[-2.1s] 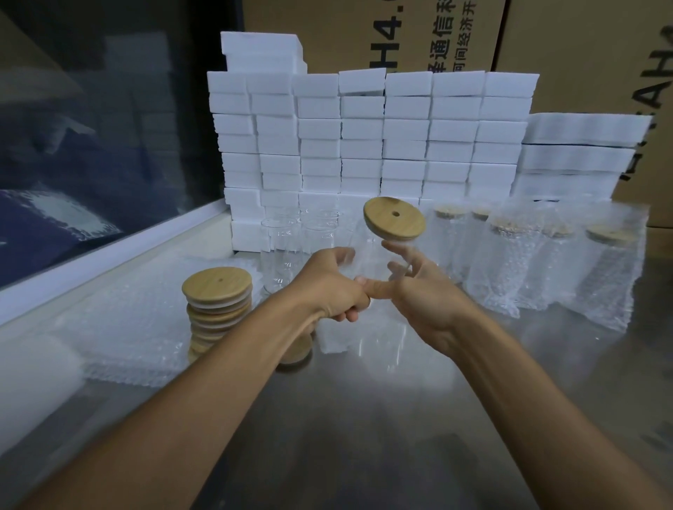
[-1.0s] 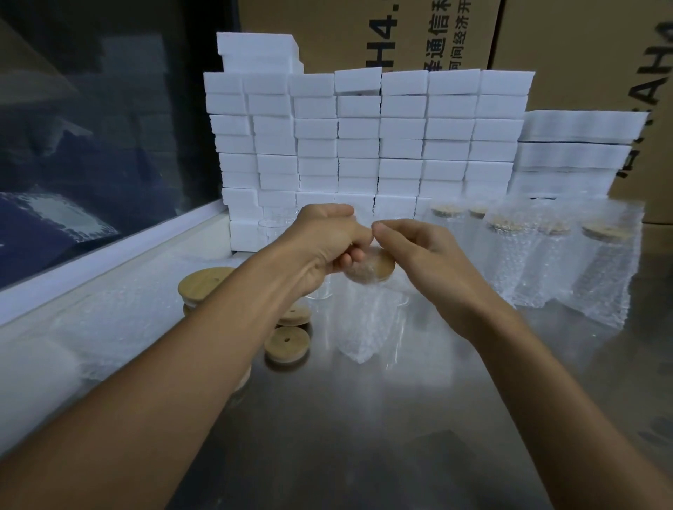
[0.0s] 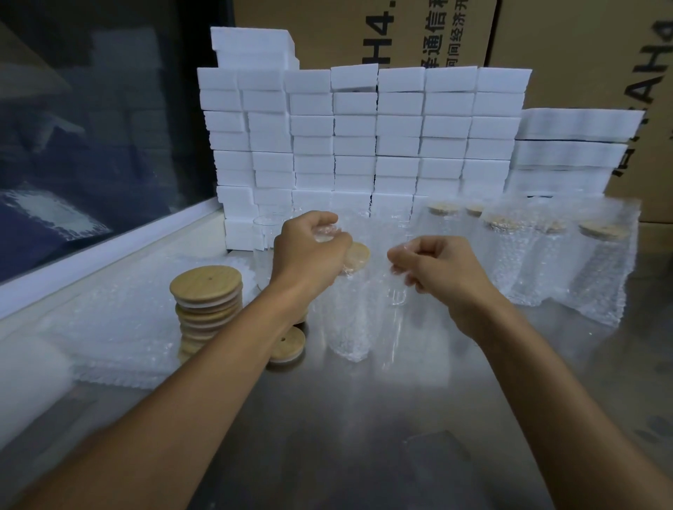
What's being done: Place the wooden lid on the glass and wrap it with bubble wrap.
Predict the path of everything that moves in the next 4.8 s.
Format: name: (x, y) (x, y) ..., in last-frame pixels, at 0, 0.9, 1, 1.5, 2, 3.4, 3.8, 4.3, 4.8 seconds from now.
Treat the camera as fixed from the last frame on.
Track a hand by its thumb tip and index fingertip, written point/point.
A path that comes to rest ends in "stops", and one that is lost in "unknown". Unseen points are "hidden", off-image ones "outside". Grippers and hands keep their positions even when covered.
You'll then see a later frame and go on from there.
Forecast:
glass with wooden lid: (350, 299) (368, 289) (362, 289) (361, 293) (377, 289) (447, 257) stops
bubble wrap bag: (355, 290) (372, 283) (365, 285) (361, 293) (381, 286) (444, 252) (441, 250) (444, 257) (444, 257)
left hand: (345, 227)/(339, 210) (412, 303)/(343, 244) (403, 294)/(341, 248) (360, 233)/(354, 239) (359, 219)/(386, 231) (380, 326)/(373, 318) (379, 327)/(374, 320) (358, 352)/(361, 354) (295, 377)/(289, 387)
right hand: (393, 254)/(393, 263) (378, 242)/(373, 255) (363, 237)/(355, 256) (340, 304)/(355, 260) (380, 321)/(359, 303) (428, 266)/(469, 266) (431, 263)/(473, 260) (441, 282)/(470, 279) (392, 286)/(419, 267)

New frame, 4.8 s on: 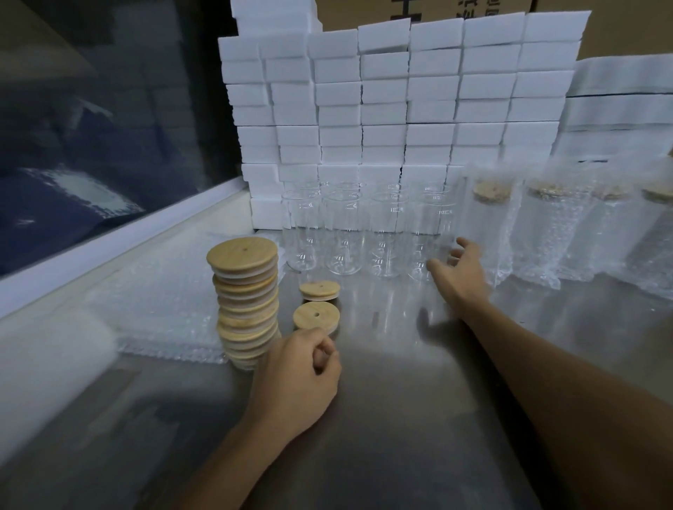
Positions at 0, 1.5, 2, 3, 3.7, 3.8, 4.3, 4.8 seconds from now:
clear glass: (429, 236) (417, 275) (414, 276) (420, 260) (407, 277) (410, 277) (420, 275) (425, 288)
round wooden lid: (317, 317) (313, 315) (316, 311) (407, 296) (484, 204) (471, 213) (458, 225) (456, 236)
left hand: (333, 351)/(328, 361) (344, 332)/(336, 318) (346, 315)/(331, 299) (421, 323)/(376, 261) (428, 326)/(388, 270) (420, 327)/(386, 269) (433, 323)/(392, 262) (419, 306)/(425, 286)
right hand: (427, 261)/(456, 241) (392, 311)/(420, 272) (403, 295)/(418, 268) (421, 284)/(416, 296) (440, 212)/(481, 188) (428, 224)/(468, 195) (456, 207)/(438, 208) (444, 212)/(429, 205)

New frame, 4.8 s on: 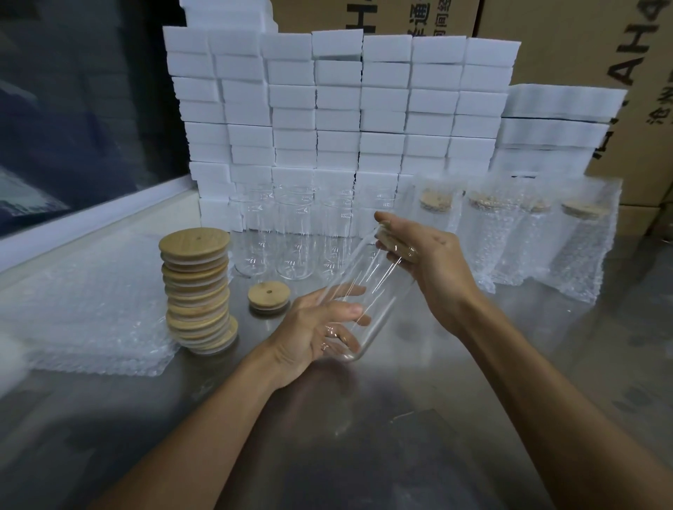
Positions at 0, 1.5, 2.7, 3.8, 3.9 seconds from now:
clear glass: (366, 294) (353, 295) (353, 294) (377, 283) (377, 283)
round wooden lid: (397, 243) (359, 244) (363, 241) (384, 228) (384, 229)
bubble wrap bag: hidden hidden (125, 312) (282, 182) (303, 181)
left hand: (360, 313)/(370, 292) (378, 322)/(341, 276) (165, 266)/(162, 276) (319, 222)/(325, 223) (325, 246)/(332, 250)
right hand: (387, 220)/(372, 213) (324, 285)/(354, 243) (329, 288)/(355, 246) (398, 158)/(381, 183) (380, 173)/(378, 190)

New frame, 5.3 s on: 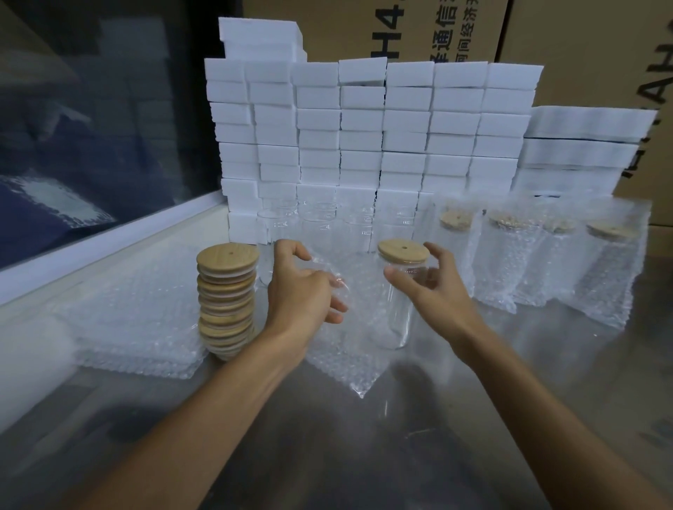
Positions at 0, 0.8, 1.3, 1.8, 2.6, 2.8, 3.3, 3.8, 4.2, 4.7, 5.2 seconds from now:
clear glass: (397, 299) (438, 225) (387, 252) (397, 241) (374, 271) (372, 277) (375, 279) (392, 281) (384, 300) (382, 308) (392, 317)
round wooden lid: (404, 251) (492, 175) (416, 210) (440, 188) (386, 219) (382, 234) (387, 237) (402, 243) (395, 258) (405, 278) (402, 272)
bubble wrap bag: (345, 326) (354, 325) (375, 335) (370, 311) (367, 315) (369, 318) (369, 319) (379, 316) (379, 318) (380, 304) (389, 307)
left hand: (315, 283)/(310, 255) (348, 269)/(336, 255) (367, 302)/(378, 270) (350, 305)/(372, 272) (360, 322)/(345, 268) (361, 326)/(342, 268) (370, 316)/(346, 263) (388, 292)/(380, 242) (398, 276)/(377, 226) (402, 259)/(379, 207) (397, 248)/(367, 216)
right hand: (384, 269)/(422, 240) (415, 224)/(437, 218) (397, 216)/(360, 243) (393, 232)/(388, 246) (359, 306)/(365, 255) (361, 316)/(362, 260) (361, 265)/(353, 256) (388, 235)/(381, 253) (381, 253)/(395, 263) (395, 250)/(413, 224) (418, 211)/(432, 211)

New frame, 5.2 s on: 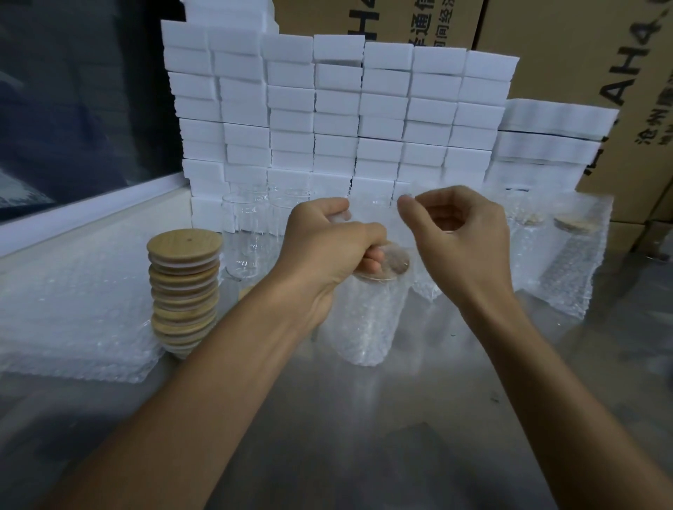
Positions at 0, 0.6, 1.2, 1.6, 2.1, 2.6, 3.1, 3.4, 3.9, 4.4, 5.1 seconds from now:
clear glass: (370, 310) (357, 304) (356, 297) (373, 286) (420, 294) (557, 289) (588, 282) stops
round wooden lid: (382, 262) (356, 251) (354, 249) (380, 238) (427, 246) (571, 246) (609, 241) (618, 240) stops
bubble wrap bag: (366, 300) (356, 288) (348, 286) (367, 275) (414, 279) (560, 278) (593, 272) (601, 270) (603, 271) (596, 271) (596, 271)
left hand: (376, 236)/(344, 202) (334, 236)/(338, 203) (331, 217)/(327, 205) (405, 295)/(343, 244) (417, 316)/(369, 263) (372, 339)/(364, 327) (368, 335)/(365, 334) (368, 335)/(366, 333) (369, 334)/(365, 335) (365, 326)/(363, 323) (307, 303)/(300, 289)
right hand: (399, 197)/(413, 197) (385, 225)/(379, 242) (338, 345)/(342, 290) (347, 327)/(351, 297) (389, 331)/(399, 306) (511, 301)/(560, 305) (546, 290)/(610, 307) (554, 289)/(613, 302) (556, 295)/(629, 312) (479, 294)/(499, 296) (322, 267)/(359, 253)

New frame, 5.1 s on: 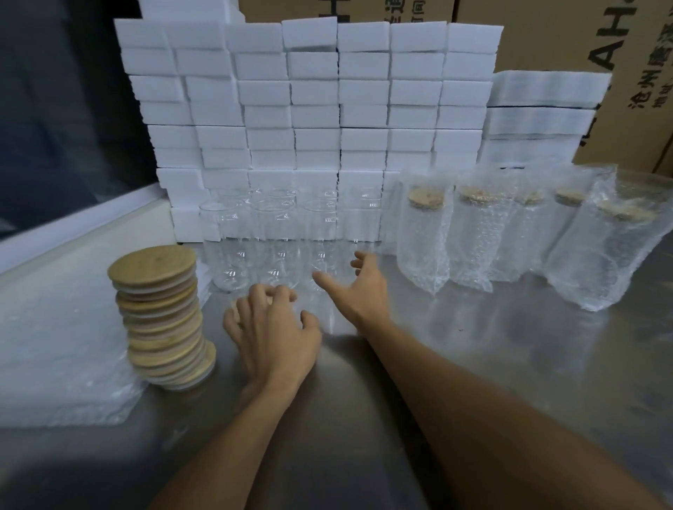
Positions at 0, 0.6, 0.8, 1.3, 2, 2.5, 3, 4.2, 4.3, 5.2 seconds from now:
clear glass: (323, 245) (322, 246) (326, 254) (341, 289) (357, 291) (357, 291) (341, 296) (353, 326) (349, 327) (338, 320)
round wooden lid: (255, 310) (258, 307) (257, 309) (282, 318) (285, 299) (354, 304) (385, 289) (357, 251) (349, 252) (338, 247)
left hand: (302, 312)/(293, 297) (291, 317)/(262, 304) (285, 316)/(255, 306) (299, 320)/(265, 304) (318, 304)/(268, 272) (365, 310)/(332, 269) (371, 327)/(316, 268) (381, 342)/(343, 285) (379, 342)/(340, 287) (376, 332)/(334, 282)
right hand: (314, 271)/(353, 252) (303, 269)/(341, 248) (307, 276)/(344, 253) (319, 317)/(355, 275) (416, 264)/(402, 270) (358, 291)/(361, 310) (394, 275)/(366, 280) (360, 233)/(342, 234) (346, 240)/(334, 238) (314, 255)/(332, 241)

